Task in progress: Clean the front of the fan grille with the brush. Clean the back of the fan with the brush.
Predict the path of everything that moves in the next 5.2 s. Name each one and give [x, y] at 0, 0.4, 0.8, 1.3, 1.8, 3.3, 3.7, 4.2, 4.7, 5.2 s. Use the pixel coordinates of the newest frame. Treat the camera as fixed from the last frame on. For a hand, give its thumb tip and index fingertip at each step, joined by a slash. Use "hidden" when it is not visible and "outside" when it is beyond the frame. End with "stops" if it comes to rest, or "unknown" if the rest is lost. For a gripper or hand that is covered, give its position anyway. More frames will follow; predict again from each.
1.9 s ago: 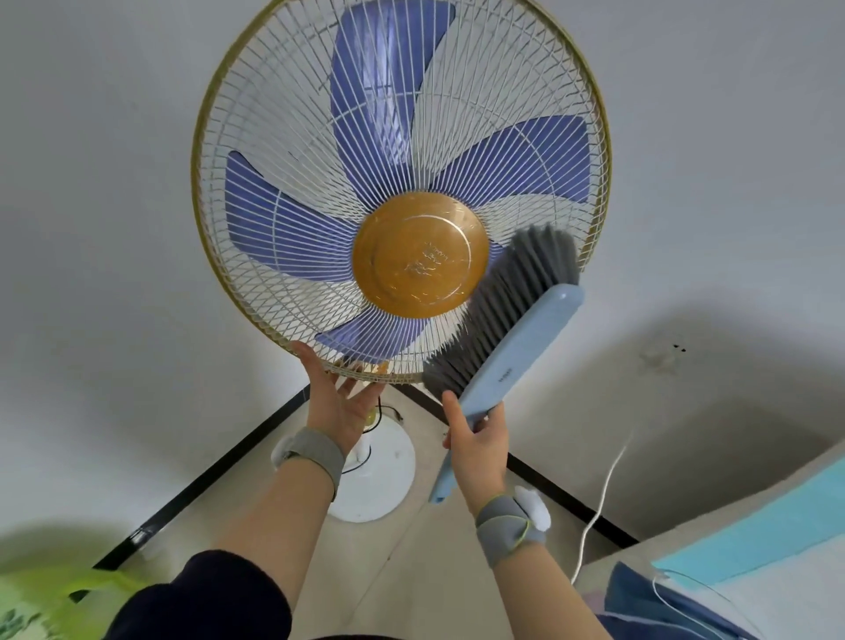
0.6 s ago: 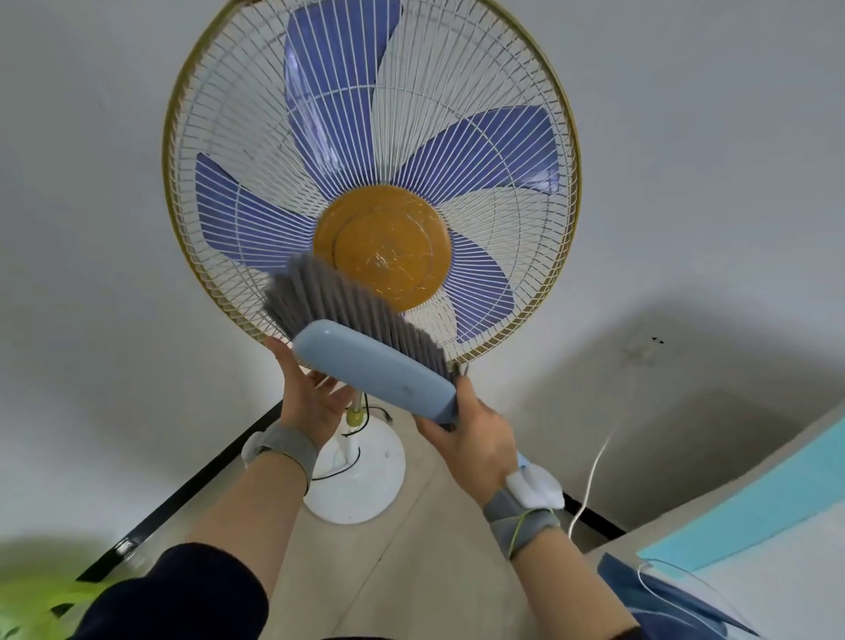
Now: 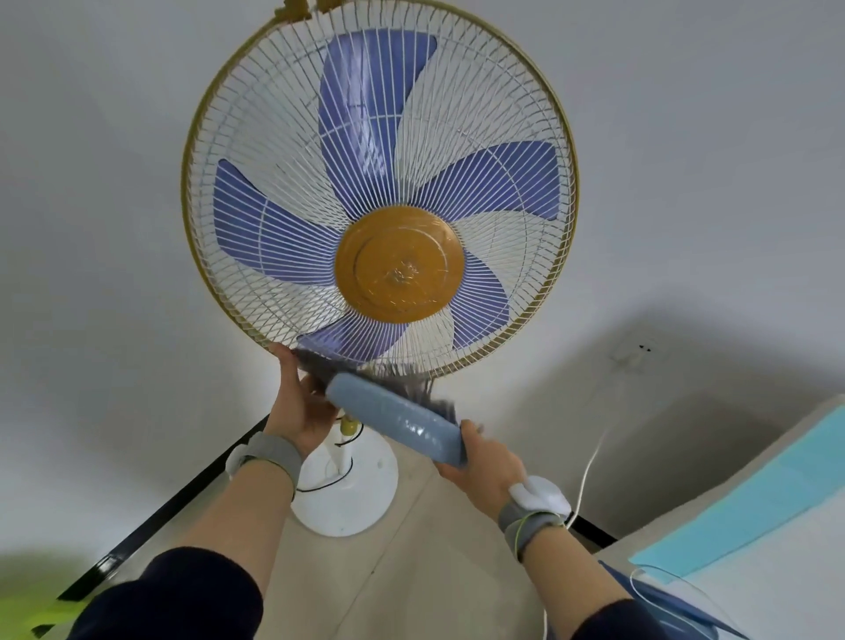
light blue hand brush: [396, 413] [367, 376] [422, 434] [484, 429] [410, 402] [384, 360] [382, 355] [339, 333] [373, 372] [375, 393]
pedestal fan with blue blades: [399, 264] [389, 269] [379, 269] [386, 281] [415, 283] [384, 293] [386, 290] [403, 246] [396, 254] [391, 260]
left hand: [282, 344]/[345, 355] [307, 347]/[338, 357] [275, 340]/[333, 353] [280, 342]/[330, 351] [292, 374]/[296, 374] [364, 386]/[362, 366] [362, 387]/[365, 372] [359, 404]/[363, 370] [364, 402]/[355, 374] [367, 415]/[342, 382]
right hand: [439, 454]/[461, 427] [411, 430]/[438, 395] [457, 482]/[481, 464] [476, 464]/[496, 478] [397, 423]/[420, 389] [341, 361]/[364, 363] [344, 359]/[366, 361] [343, 370]/[363, 364] [347, 376]/[362, 376] [344, 374]/[358, 376]

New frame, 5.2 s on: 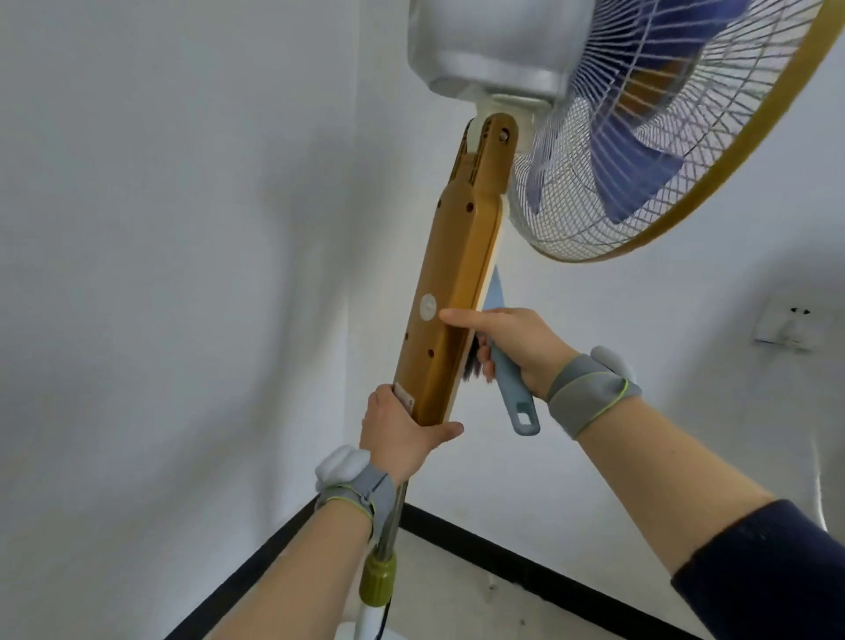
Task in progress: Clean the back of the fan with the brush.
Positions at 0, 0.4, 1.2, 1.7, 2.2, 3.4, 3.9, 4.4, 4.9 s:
light blue hand brush: [496, 346] [510, 401] [489, 369] [483, 340] [456, 344] [583, 143] outside outside outside
pedestal fan with blue blades: [488, 152] [487, 145] [467, 136] [470, 135] [430, 121] [369, 59] outside [374, 16] [375, 8]
left hand: [471, 420]/[407, 391] [446, 435]/[414, 384] [424, 412]/[391, 376] [434, 423]/[402, 384] [429, 417]/[367, 399] [299, 70]/[329, 117] outside outside outside
right hand: [443, 308]/[457, 330] [421, 333]/[450, 331] [422, 334]/[439, 345] [431, 325]/[447, 340] [428, 331]/[431, 358] [574, 181]/[569, 183] outside outside outside

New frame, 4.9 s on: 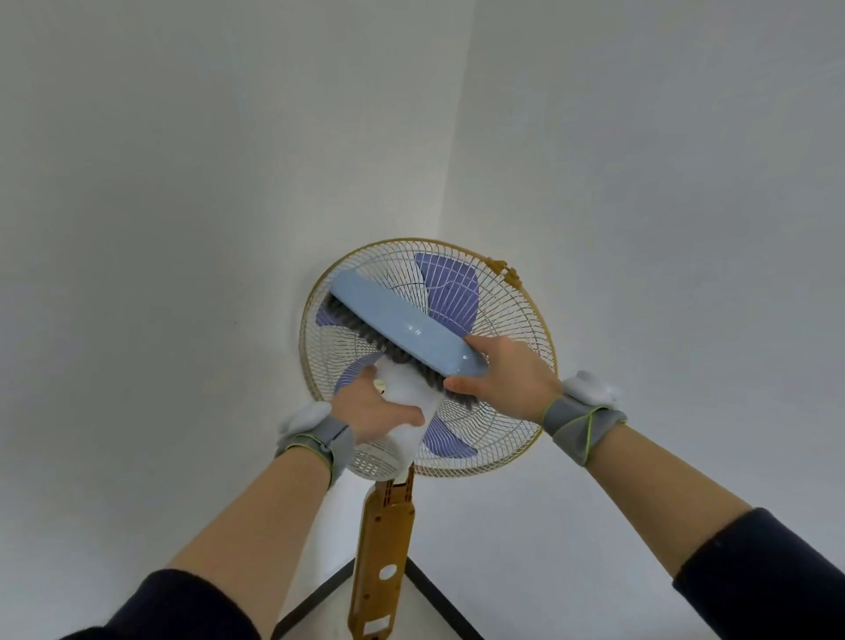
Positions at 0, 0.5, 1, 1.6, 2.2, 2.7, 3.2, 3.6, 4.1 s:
light blue hand brush: [403, 327] [435, 302] [479, 249] [498, 292] [439, 345] [558, 274] [472, 359] [568, 326] [488, 360]
pedestal fan with blue blades: [403, 396] [416, 395] [423, 398] [434, 405] [429, 412] [438, 405] [431, 409] [441, 406] [428, 411]
left hand: [427, 416]/[378, 366] [441, 419]/[382, 370] [444, 424]/[390, 375] [464, 433]/[403, 382] [457, 436]/[396, 381] [460, 432]/[405, 380] [460, 433]/[403, 383] [462, 430]/[411, 380] [459, 432]/[403, 381]
right hand: [443, 373]/[454, 347] [481, 344]/[495, 307] [514, 318]/[525, 281] [534, 348]/[549, 311] [484, 407]/[488, 379] [575, 337]/[611, 302] [493, 431]/[506, 394] [577, 399]/[600, 382] [492, 439]/[518, 425]

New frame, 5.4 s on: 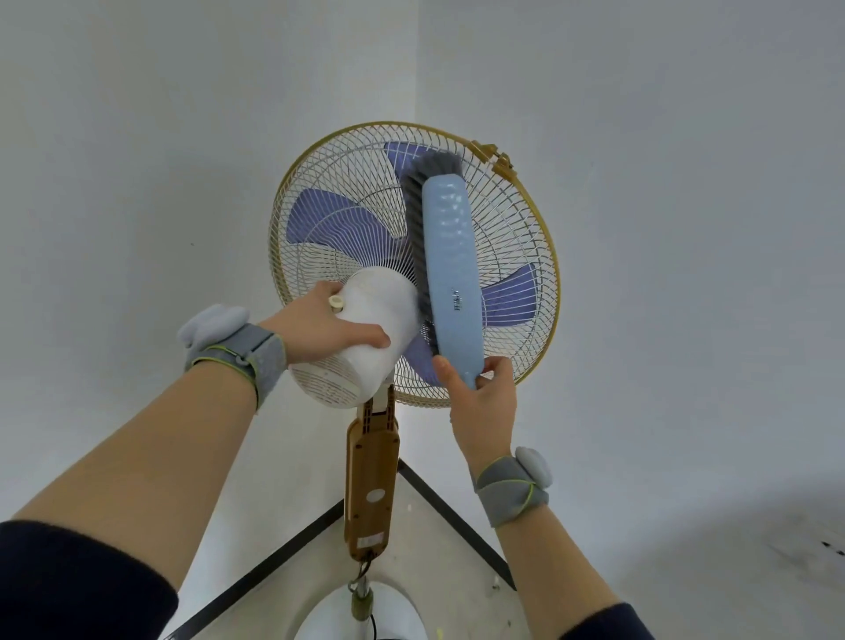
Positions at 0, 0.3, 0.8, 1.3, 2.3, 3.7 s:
light blue hand brush: [449, 277] [523, 286] [479, 269] [518, 310] [497, 314] [371, 224]
right hand: [435, 356]/[471, 363] [499, 362]/[529, 377] [443, 358]/[475, 370] [485, 383]/[507, 400] [486, 389]/[516, 403] [414, 293]/[464, 284]

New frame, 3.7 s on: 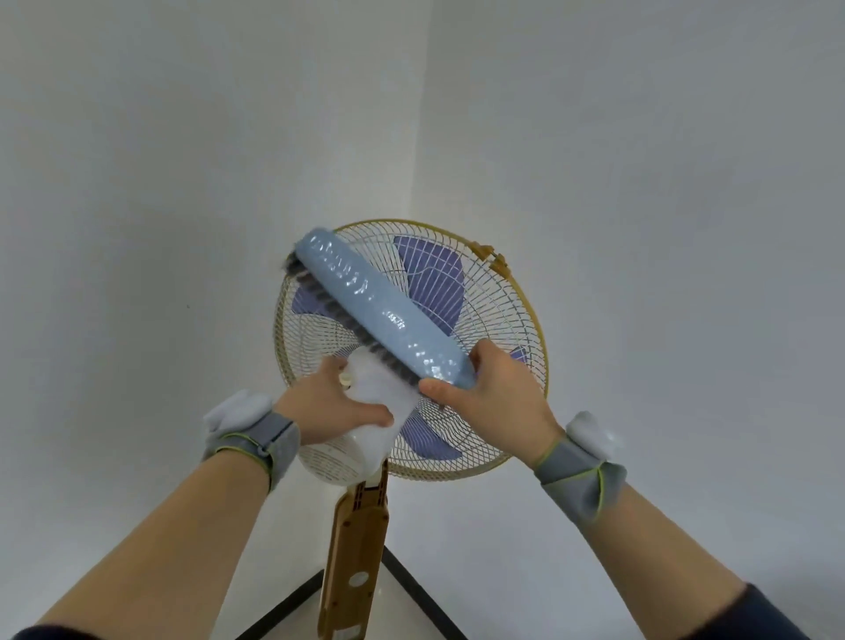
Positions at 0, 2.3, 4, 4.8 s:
light blue hand brush: [383, 313] [269, 306] [290, 308] [336, 303]
pedestal fan with blue blades: [378, 391] [364, 380] [368, 383] [350, 383]
left hand: [396, 417]/[349, 359] [384, 399]/[332, 380] [386, 403]/[333, 385] [365, 405]/[338, 386]
right hand: [420, 379]/[465, 371] [307, 290]/[316, 283] [332, 306]/[342, 282] [379, 325]/[397, 282]

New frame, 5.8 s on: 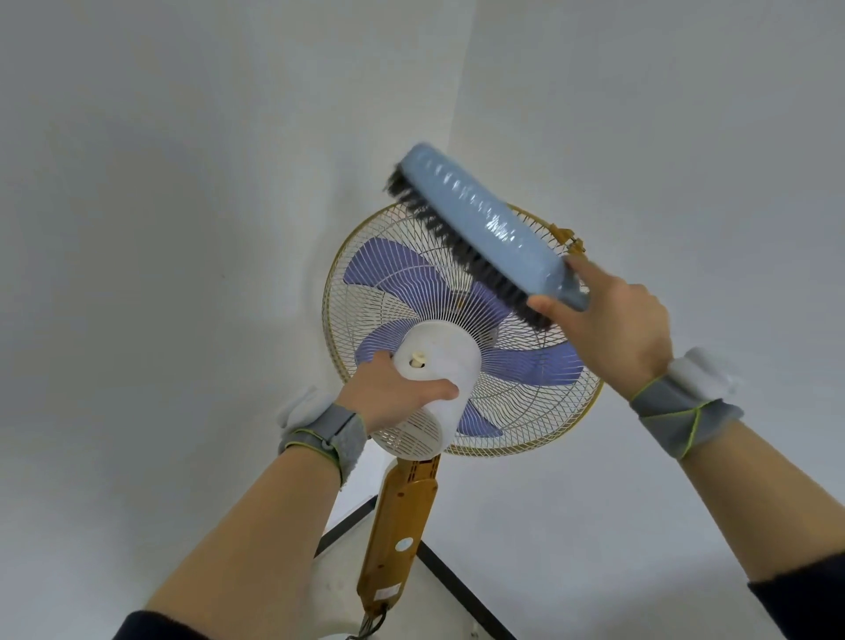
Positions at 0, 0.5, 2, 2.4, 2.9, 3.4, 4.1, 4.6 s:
light blue hand brush: [486, 235] [522, 340] [525, 410] [598, 447] [542, 409] [610, 463] [512, 518] [495, 481]
right hand: [531, 292]/[560, 253] [494, 428]/[513, 438] [503, 473]/[525, 480] [541, 499]/[556, 515] [494, 468]/[512, 470] [531, 517]/[541, 518] [542, 607]/[554, 605] [523, 568]/[533, 568]

